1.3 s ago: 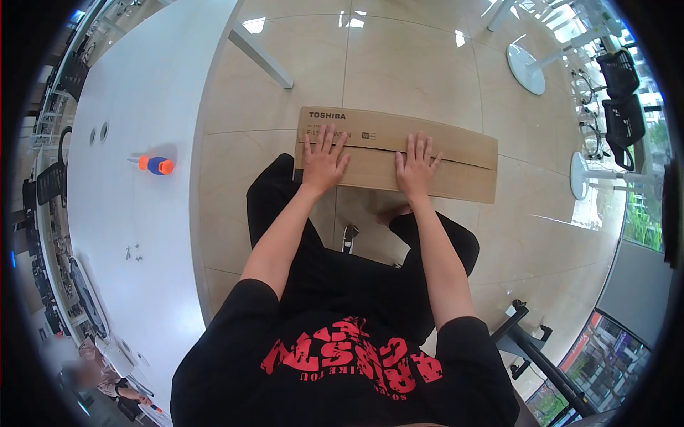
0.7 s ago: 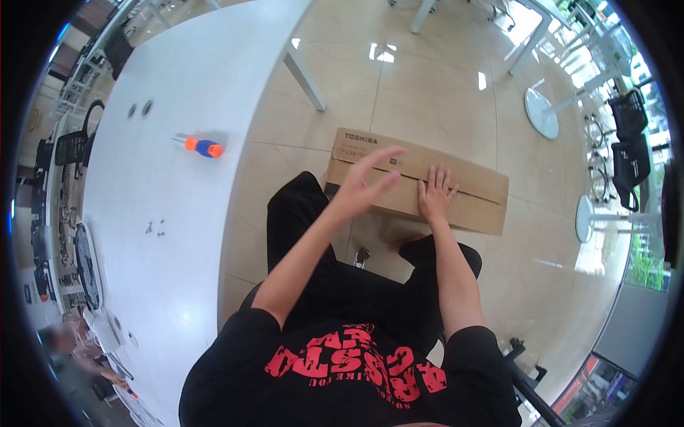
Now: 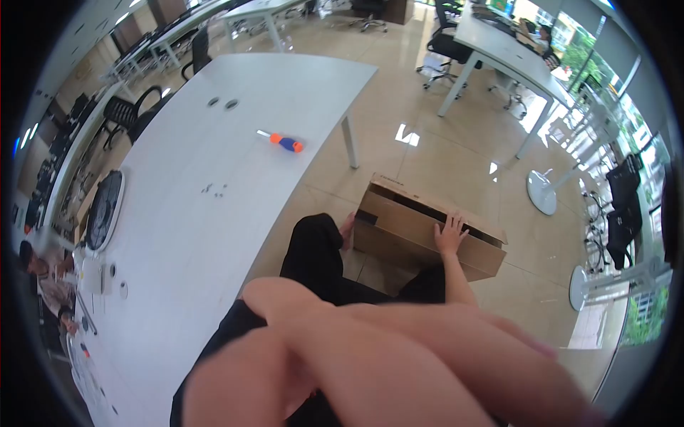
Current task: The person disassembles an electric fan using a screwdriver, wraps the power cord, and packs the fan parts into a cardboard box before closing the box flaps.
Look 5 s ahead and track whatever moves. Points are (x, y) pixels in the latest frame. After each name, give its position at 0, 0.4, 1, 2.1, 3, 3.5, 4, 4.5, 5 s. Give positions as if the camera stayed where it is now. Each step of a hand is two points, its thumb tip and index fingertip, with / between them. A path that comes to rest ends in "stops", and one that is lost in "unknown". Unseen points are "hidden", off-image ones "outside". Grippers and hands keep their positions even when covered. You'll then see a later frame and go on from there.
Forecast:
right hand: (437, 226)/(450, 213) (433, 266)/(444, 253) (432, 261)/(442, 247) (421, 255)/(426, 245) (303, 231)/(302, 230) (284, 276)/(283, 271) (296, 285)/(296, 276) (299, 319)/(311, 309) (303, 314)/(316, 300)

